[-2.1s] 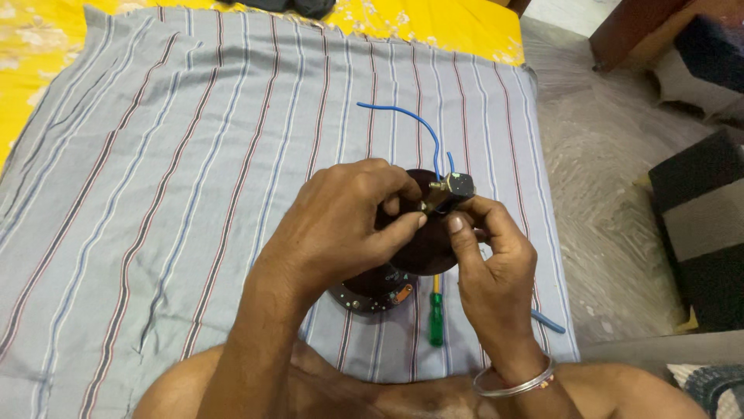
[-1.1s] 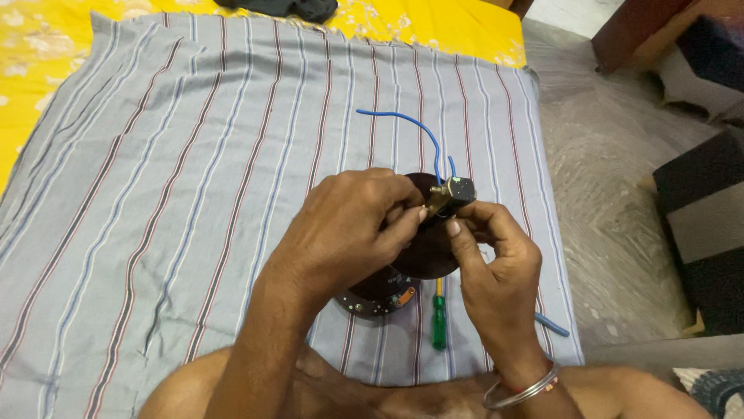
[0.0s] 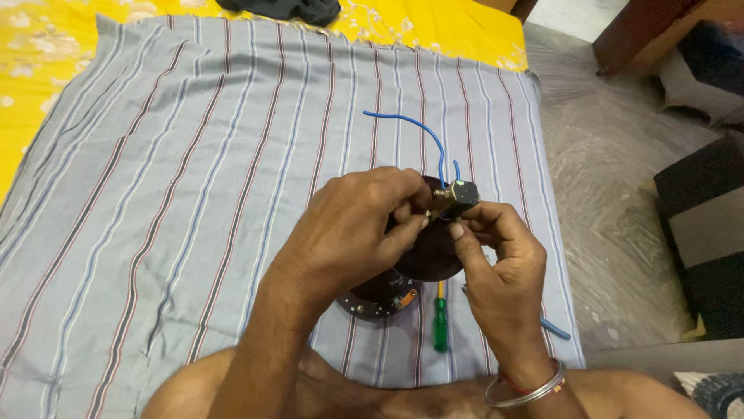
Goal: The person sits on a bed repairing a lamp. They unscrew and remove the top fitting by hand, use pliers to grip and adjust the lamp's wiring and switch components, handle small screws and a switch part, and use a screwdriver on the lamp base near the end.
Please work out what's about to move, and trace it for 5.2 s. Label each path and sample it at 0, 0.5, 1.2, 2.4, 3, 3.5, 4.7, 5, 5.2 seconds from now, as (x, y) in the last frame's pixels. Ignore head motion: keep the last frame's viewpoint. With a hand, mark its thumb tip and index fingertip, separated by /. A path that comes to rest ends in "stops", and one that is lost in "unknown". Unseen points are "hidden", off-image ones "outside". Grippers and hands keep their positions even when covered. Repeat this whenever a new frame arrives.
small metal bolt with nut: (436, 218) (436, 216) (437, 217) (434, 215) (437, 215) (423, 209) (547, 392) (542, 394) (537, 393)
left hand: (420, 223)/(420, 207) (420, 225)/(417, 209) (423, 221)/(422, 205) (423, 222)/(417, 206) (425, 213)/(414, 209) (411, 214)/(405, 206) (549, 402)/(538, 401) (543, 405)/(528, 409) (531, 407)/(524, 404)
right hand: (454, 224)/(456, 211) (457, 227)/(455, 217) (458, 225)/(454, 225) (455, 226)/(454, 215) (453, 229)/(457, 217) (459, 233)/(464, 220) (554, 405)/(555, 378) (547, 409)/(547, 381) (544, 404)/(542, 377)

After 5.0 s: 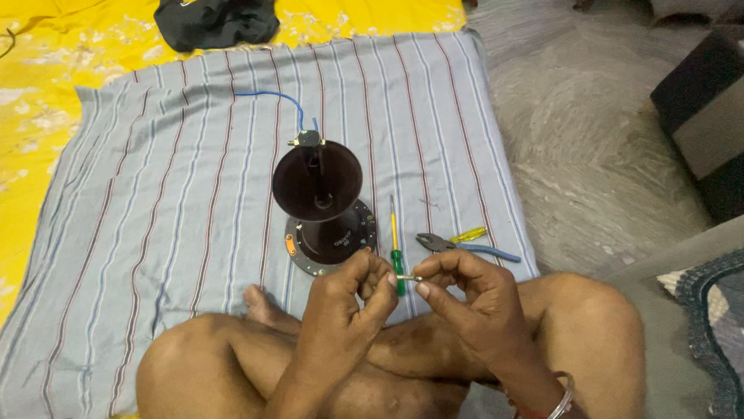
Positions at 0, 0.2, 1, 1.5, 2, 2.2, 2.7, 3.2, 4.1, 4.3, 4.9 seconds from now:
left hand: (394, 279)/(390, 288) (396, 287)/(395, 287) (408, 288)/(407, 290) (403, 284)/(402, 287) (403, 282)/(405, 286) (397, 281)/(399, 291) (392, 278)/(399, 290) (402, 277)/(408, 284) (396, 271)/(405, 281) (398, 269)/(402, 284) (403, 276)/(409, 278)
right hand: (421, 290)/(419, 269) (424, 289)/(422, 270) (418, 277)/(423, 295) (420, 274)/(418, 290) (416, 275)/(420, 287) (416, 282)/(418, 288) (411, 285)/(418, 285) (416, 275)/(423, 288) (410, 280)/(419, 287) (410, 280)/(418, 278) (414, 272)/(423, 285)

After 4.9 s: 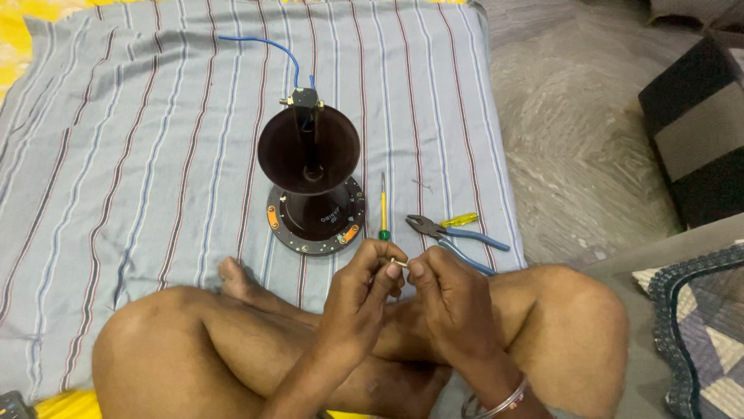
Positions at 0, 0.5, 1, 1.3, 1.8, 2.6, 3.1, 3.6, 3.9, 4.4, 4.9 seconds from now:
small metal bolt with nut: (399, 263) (397, 262) (400, 265) (401, 264) (400, 264) (402, 255) (405, 200) (419, 190) (428, 186) hidden hidden
left hand: (398, 264)/(403, 265) (397, 264)/(403, 261) (394, 263)/(403, 261) (394, 263)/(401, 262) (398, 263)/(404, 263) (399, 253)/(405, 255) (405, 204)/(408, 205) (399, 212)/(399, 199) (412, 235)/(414, 224) (261, 113)/(259, 91) (286, 106)/(294, 103)
right hand: (410, 260)/(417, 273) (408, 265)/(415, 269) (407, 276)/(414, 267) (406, 273)/(413, 269) (408, 270)/(413, 272) (407, 258)/(412, 258) (412, 199)/(414, 215) (419, 193)/(425, 192) (422, 189)/(430, 182) (368, 158)/(366, 147) (325, 110)/(325, 112)

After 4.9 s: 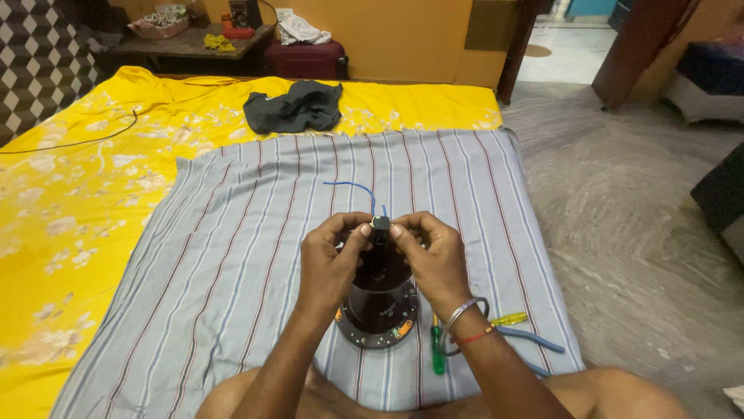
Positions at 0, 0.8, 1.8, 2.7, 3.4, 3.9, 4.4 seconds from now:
dark brown lamp body with blue wires: (378, 286) (380, 286) (383, 281) (391, 280) stops
black top fitting with metal brackets: (380, 225) (385, 223) (393, 216) stops
blue-handled pliers: (500, 333) (496, 334) (470, 328) (430, 287) (430, 282) stops
left hand: (367, 227)/(372, 224) (385, 233)/(373, 229) (382, 240)/(383, 212) (393, 237)/(386, 230) stops
right hand: (393, 228)/(393, 229) (490, 337)/(495, 335) (486, 384)/(460, 348) (455, 349)/(407, 309) (448, 334)/(404, 305) stops

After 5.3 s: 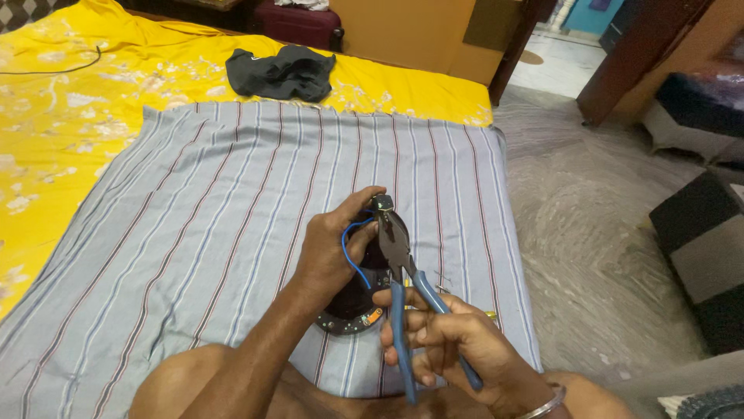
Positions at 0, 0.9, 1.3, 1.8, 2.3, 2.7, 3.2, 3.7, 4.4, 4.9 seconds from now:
right hand: (426, 333)/(382, 300) (427, 340)/(381, 300) (427, 333)/(382, 297) (425, 327)/(418, 304) (421, 332)/(387, 297) (426, 332)/(388, 297) (425, 339)/(404, 319) (425, 328)/(390, 296) (422, 340)/(396, 308) (429, 331)/(394, 301)

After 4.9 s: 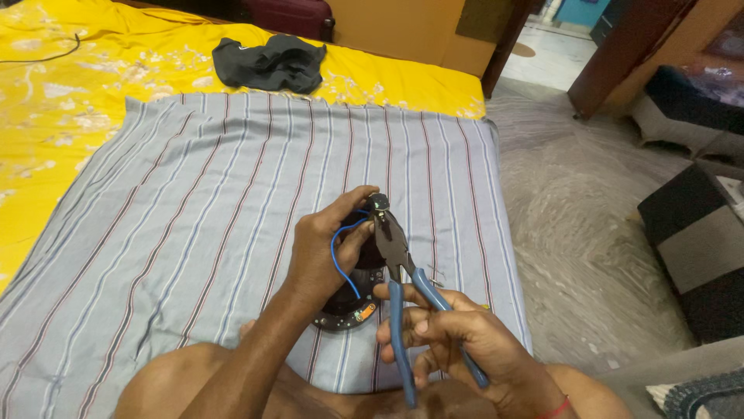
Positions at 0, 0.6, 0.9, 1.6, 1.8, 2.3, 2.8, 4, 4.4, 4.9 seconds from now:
dark brown lamp body with blue wires: (359, 267) (367, 271) (363, 269) (356, 266) (357, 267) (347, 265) (343, 264) (343, 255) stops
black top fitting with metal brackets: (377, 204) (386, 212) (389, 207) (373, 205) (373, 209) (373, 208) (365, 209) (435, 335) (397, 321) (400, 315)
blue-handled pliers: (405, 276) (432, 282) (451, 281) (448, 323) (464, 324) stops
left hand: (372, 228)/(373, 188) (382, 234)/(381, 197) (386, 228)/(382, 193) (373, 224)/(363, 195) (371, 228)/(363, 190) (338, 258)/(359, 192) (352, 215)/(360, 205) (434, 351)/(433, 328) (393, 326)/(395, 319) (393, 322)/(398, 317)
right hand: (422, 327)/(387, 296) (451, 320)/(436, 251) (474, 322)/(462, 257) (458, 341)/(454, 335) (432, 302)/(435, 292) (380, 216)/(378, 215) (379, 214)/(374, 214) (455, 341)/(447, 343) (405, 324)/(404, 329) (415, 317)/(421, 310)

